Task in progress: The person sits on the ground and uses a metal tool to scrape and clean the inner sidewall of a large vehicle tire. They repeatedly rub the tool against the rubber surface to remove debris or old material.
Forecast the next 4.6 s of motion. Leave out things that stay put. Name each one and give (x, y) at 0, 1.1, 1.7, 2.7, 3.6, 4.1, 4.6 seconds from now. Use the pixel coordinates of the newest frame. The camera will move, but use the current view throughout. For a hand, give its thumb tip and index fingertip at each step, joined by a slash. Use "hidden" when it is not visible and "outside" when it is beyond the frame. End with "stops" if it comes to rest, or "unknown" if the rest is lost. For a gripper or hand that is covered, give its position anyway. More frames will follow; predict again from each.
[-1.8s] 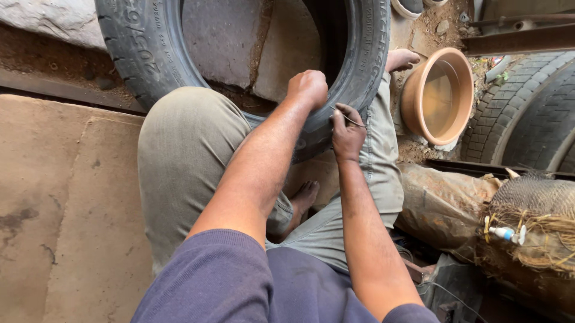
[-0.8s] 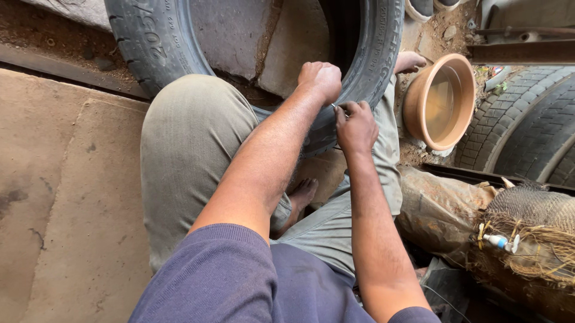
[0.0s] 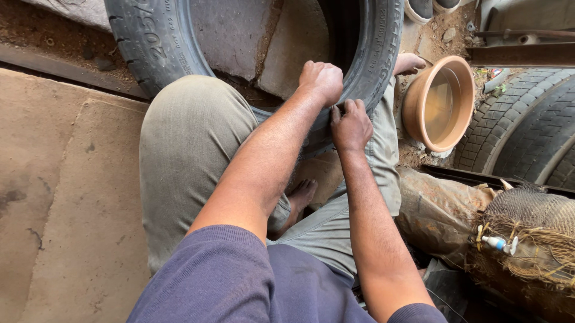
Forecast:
thin metal scraping tool: (341, 109) (346, 120) (327, 118) (322, 116) (315, 125) (302, 127) (300, 126)
gray Apollo 205/65 R15 car tire: (261, 29) (257, 25) (256, 28) (251, 26) (251, 33) (249, 34) (246, 33)
left hand: (331, 88)/(332, 90) (329, 60)/(331, 56) (299, 74)/(304, 68) (297, 106)/(295, 101) (296, 113)/(292, 111) (298, 111)/(296, 110) (302, 113)/(296, 109)
right hand: (334, 109)/(343, 110) (345, 121)/(349, 122) (327, 120)/(329, 119) (322, 119)/(325, 117) (316, 129)/(317, 123) (302, 128)/(305, 126) (302, 127)/(306, 123)

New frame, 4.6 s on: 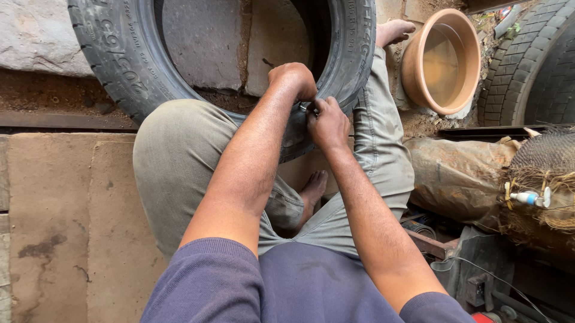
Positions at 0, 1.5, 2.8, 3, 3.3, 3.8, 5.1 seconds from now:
thin metal scraping tool: (309, 109) (319, 106) (338, 51) (337, 50) (335, 52) (335, 54) (331, 56)
gray Apollo 205/65 R15 car tire: (229, 36) (230, 19) (247, 15) (242, 13) (237, 18) (232, 19) (222, 25)
left hand: (306, 98)/(301, 94) (287, 61)/(281, 56) (308, 67)/(321, 33) (312, 61)/(318, 43) (322, 65)/(317, 55) (320, 69)/(315, 31) (317, 76)/(313, 59)
right hand: (311, 110)/(314, 105) (319, 109)/(322, 107) (338, 57)/(343, 53) (338, 56)/(342, 53) (335, 58)/(341, 55) (334, 59)/(339, 57) (332, 63)/(336, 60)

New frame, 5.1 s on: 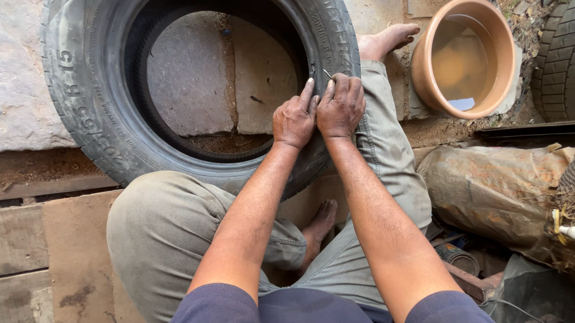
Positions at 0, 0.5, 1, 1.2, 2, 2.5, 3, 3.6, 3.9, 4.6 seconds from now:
thin metal scraping tool: (329, 75) (330, 76) (329, 76) (328, 76) (332, 72) (331, 71) (334, 71) (340, 89) (338, 114) (345, 110)
gray Apollo 205/65 R15 car tire: (207, 74) (207, 75) (209, 76) (211, 79) (209, 74) (215, 72) (211, 73) (208, 75) (214, 77) (220, 80)
left hand: (317, 99)/(311, 81) (318, 99)/(312, 72) (318, 97)/(312, 67) (318, 98)/(310, 66) (317, 99)/(312, 65) (297, 151)/(284, 138) (313, 107)/(303, 108) (316, 103)/(311, 103) (315, 103)/(315, 98) (305, 94)/(308, 91)
right hand: (331, 83)/(335, 78) (331, 83)/(336, 78) (331, 83)/(336, 78) (329, 85)/(335, 79) (333, 79)/(337, 74) (333, 78)/(336, 73) (336, 77)/(339, 72) (346, 99)/(342, 86) (348, 122)/(344, 112) (355, 113)/(357, 111)

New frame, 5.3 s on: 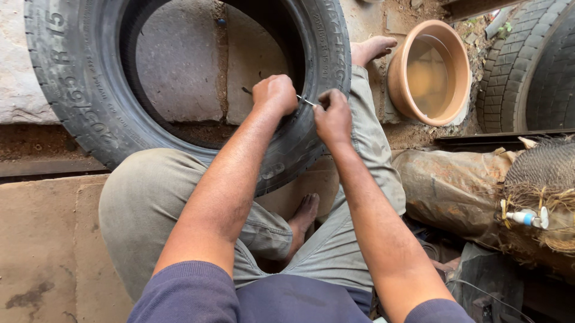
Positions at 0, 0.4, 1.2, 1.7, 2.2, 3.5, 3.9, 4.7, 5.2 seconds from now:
thin metal scraping tool: (309, 102) (316, 100) (319, 106) (353, 93) (322, 111) (322, 105) (312, 112) (313, 109) (316, 108)
left hand: (289, 100)/(286, 94) (284, 94)/(284, 90) (286, 91)/(291, 88) (288, 94)/(295, 90) (306, 98)/(294, 93) (305, 99)/(302, 97) (303, 95)/(300, 93) stops
right hand: (319, 105)/(324, 100) (326, 100)/(322, 86) (321, 113)/(325, 103) (358, 104)/(360, 105) (329, 118)/(330, 112) (325, 108)/(326, 105) (313, 119)/(313, 112) (316, 114)/(315, 109) (321, 112)/(320, 107)

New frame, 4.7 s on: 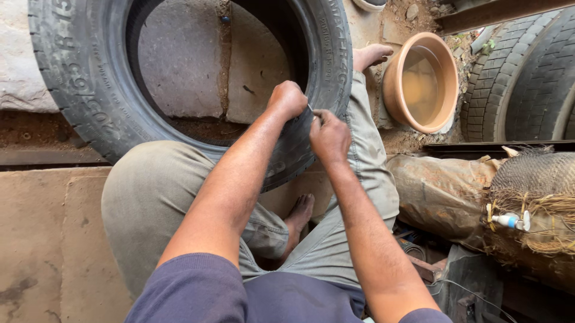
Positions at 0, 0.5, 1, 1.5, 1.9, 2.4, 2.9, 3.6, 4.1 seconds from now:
thin metal scraping tool: (314, 112) (315, 111) (319, 106) (316, 114) (298, 138) (304, 135) (304, 133) (302, 135) (266, 159)
left hand: (301, 99)/(301, 97) (300, 100)/(301, 99) (304, 99)/(301, 97) (304, 98)/(299, 97) (301, 92)/(286, 90) (290, 87)/(280, 84) (286, 107)/(284, 110) (288, 122)/(280, 121) (277, 115)/(264, 101)
right hand: (316, 117)/(315, 112) (321, 115)/(320, 110) (325, 110)/(323, 107) (323, 118)/(322, 113) (305, 141)/(303, 135) (310, 138)/(309, 133) (310, 135)/(307, 130) (305, 140)/(305, 134) (269, 163)/(268, 155)

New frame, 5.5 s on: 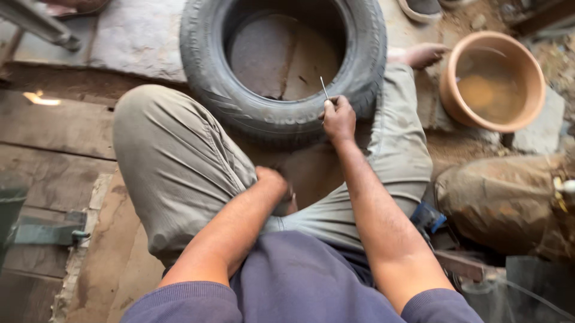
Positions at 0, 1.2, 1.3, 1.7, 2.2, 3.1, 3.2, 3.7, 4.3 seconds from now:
thin metal scraping tool: (325, 91) (281, 101) (279, 103) (245, 128) (295, 117) (238, 106) (238, 106) (268, 118) (247, 110)
gray Apollo 205/65 R15 car tire: (284, 49) (268, 48) (268, 47) (269, 49) (266, 53) (275, 63) (273, 62) (272, 57) (269, 57)
left hand: (289, 194)/(279, 183) (221, 81)/(183, 56) (221, 80)/(182, 55) (223, 80)/(184, 54) (221, 79)/(186, 55) (211, 73)/(174, 66) (211, 71)/(174, 65) (211, 69)/(176, 62) (207, 69)/(173, 71)
right hand: (327, 100)/(327, 102) (285, 105)/(286, 102) (281, 108)/(282, 104) (248, 135)/(249, 128) (293, 119)/(294, 109) (242, 108)/(243, 105) (243, 109)/(243, 106) (271, 120)/(273, 118) (251, 114)/(251, 109)

